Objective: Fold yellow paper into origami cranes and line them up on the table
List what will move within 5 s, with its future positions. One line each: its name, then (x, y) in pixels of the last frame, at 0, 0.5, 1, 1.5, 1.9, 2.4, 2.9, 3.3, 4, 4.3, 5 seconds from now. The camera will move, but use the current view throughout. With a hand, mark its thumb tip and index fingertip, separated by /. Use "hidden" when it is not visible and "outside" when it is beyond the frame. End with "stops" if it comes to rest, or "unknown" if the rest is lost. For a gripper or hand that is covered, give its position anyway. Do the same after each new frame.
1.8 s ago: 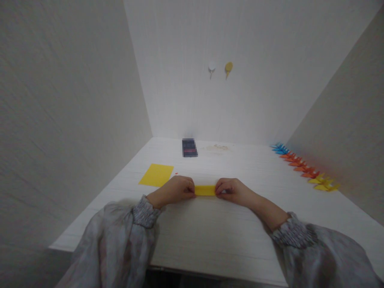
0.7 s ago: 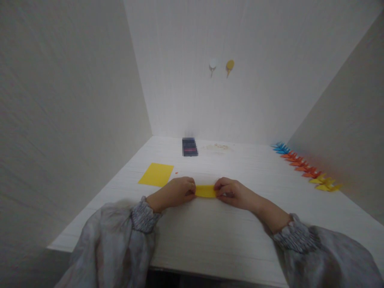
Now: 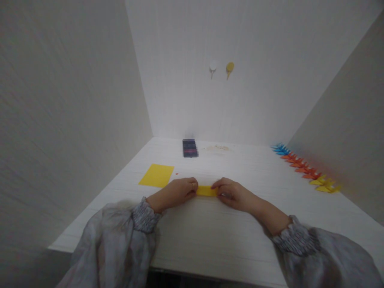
yellow origami paper: (206, 191) (206, 192) (206, 193) (207, 186) (214, 187) (207, 201) (207, 201) (207, 201) (206, 202) (207, 205) (208, 205)
left hand: (196, 193)/(197, 195) (197, 194)/(201, 195) (195, 197)/(199, 197) (200, 188)/(202, 190) (207, 187)/(207, 189) stops
right hand: (220, 197)/(218, 200) (219, 197)/(211, 195) (219, 198)/(207, 189) (218, 189)/(215, 185) (221, 181)/(220, 182) (213, 190)/(212, 193) (213, 191)/(211, 192) (212, 191)/(212, 193) stops

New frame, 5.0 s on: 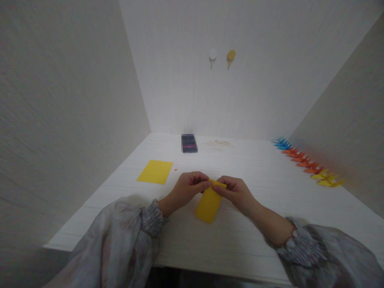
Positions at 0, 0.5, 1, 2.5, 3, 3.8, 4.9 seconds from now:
yellow origami paper: (211, 201) (210, 201) (210, 201) (214, 195) (215, 196) (218, 196) (218, 193)
left hand: (212, 183)/(210, 184) (212, 183)/(210, 183) (211, 181)/(209, 183) (210, 178)/(209, 181) stops
right hand: (214, 186)/(215, 191) (214, 187)/(214, 190) (213, 186)/(214, 190) (223, 176)/(219, 179) (221, 178)/(217, 180) (222, 177)/(219, 181) (217, 181)/(215, 188)

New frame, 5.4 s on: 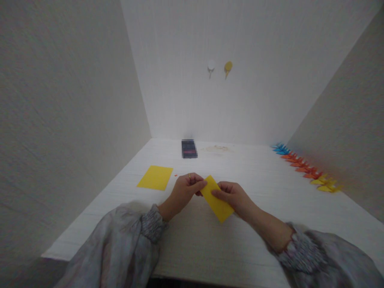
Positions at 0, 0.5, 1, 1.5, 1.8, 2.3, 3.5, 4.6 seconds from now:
left hand: (207, 182)/(205, 185) (205, 181)/(205, 183) (210, 189)/(208, 186) (211, 190)/(207, 190) (210, 187)/(209, 189) (210, 188)/(208, 191) (209, 185)/(208, 187) (210, 192)/(207, 181)
right hand: (213, 191)/(212, 194) (212, 194)/(213, 196) (211, 199)/(213, 200) (210, 197)/(213, 201) (209, 198)/(213, 201) (210, 195)/(211, 200) (210, 195)/(215, 199) (215, 189)/(216, 192)

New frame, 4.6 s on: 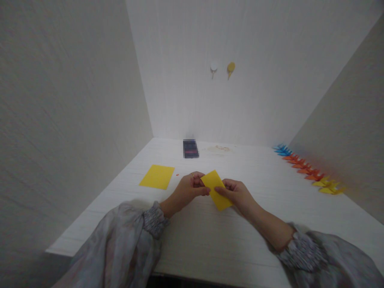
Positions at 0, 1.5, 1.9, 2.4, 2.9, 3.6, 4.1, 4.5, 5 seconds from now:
yellow origami paper: (217, 190) (216, 198) (215, 204) (209, 194) (204, 186) (208, 180) (207, 182) (211, 185) (210, 187)
left hand: (211, 191)/(208, 180) (211, 187)/(209, 188) (210, 185)/(208, 187) (203, 176)/(201, 180) (197, 172)/(195, 176) (202, 176)/(196, 170) (205, 176)/(204, 177) (210, 182)/(207, 182) (212, 188)/(208, 183)
right hand: (216, 188)/(217, 191) (216, 186)/(214, 192) (211, 191)/(212, 199) (216, 188)/(215, 197) (221, 184)/(221, 193) (220, 184)/(221, 189) (215, 190)/(216, 191) (219, 184)/(219, 191) (219, 184)/(219, 191)

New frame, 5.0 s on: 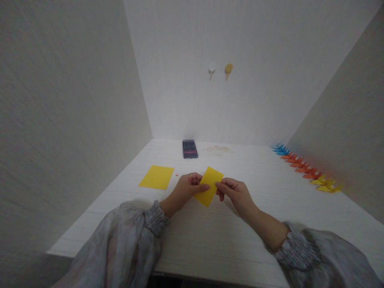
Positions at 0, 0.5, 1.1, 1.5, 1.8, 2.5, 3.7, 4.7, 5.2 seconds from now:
yellow origami paper: (209, 186) (209, 188) (209, 189) (206, 197) (206, 198) (205, 201) (213, 190) (217, 184) (214, 183)
left hand: (211, 187)/(207, 183) (210, 189)/(205, 183) (211, 190)/(207, 184) (208, 181)/(210, 185) (208, 181)/(207, 185) (205, 177)/(207, 183) (211, 191)/(211, 190) (210, 194)/(208, 194) (207, 182)/(206, 179)
right hand: (217, 183)/(217, 190) (218, 181)/(219, 193) (218, 181)/(218, 194) (214, 187)/(215, 198) (214, 187)/(215, 199) (213, 188)/(214, 198) (222, 179)/(223, 191) (226, 176)/(226, 186) (224, 178)/(224, 191)

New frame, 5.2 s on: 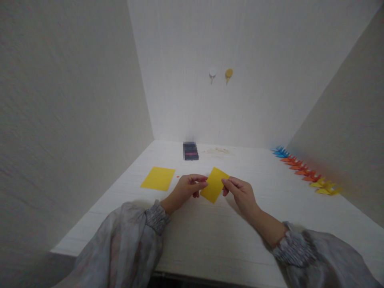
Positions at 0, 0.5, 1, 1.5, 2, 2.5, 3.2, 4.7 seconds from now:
yellow origami paper: (214, 185) (211, 184) (212, 187) (213, 191) (214, 186) (214, 190) (218, 193) (218, 190)
left hand: (208, 184)/(207, 180) (206, 179)/(206, 181) (207, 183)/(207, 181) (207, 183)/(209, 183) (205, 176)/(209, 189) (209, 186)/(210, 193) (211, 193)/(212, 193) (211, 191)/(210, 191)
right hand: (224, 180)/(224, 193) (216, 185)/(214, 185) (218, 186)/(214, 192) (221, 188)/(215, 183) (224, 185)/(217, 181) (224, 183)/(216, 179) (218, 183)/(216, 187) (218, 185)/(217, 185)

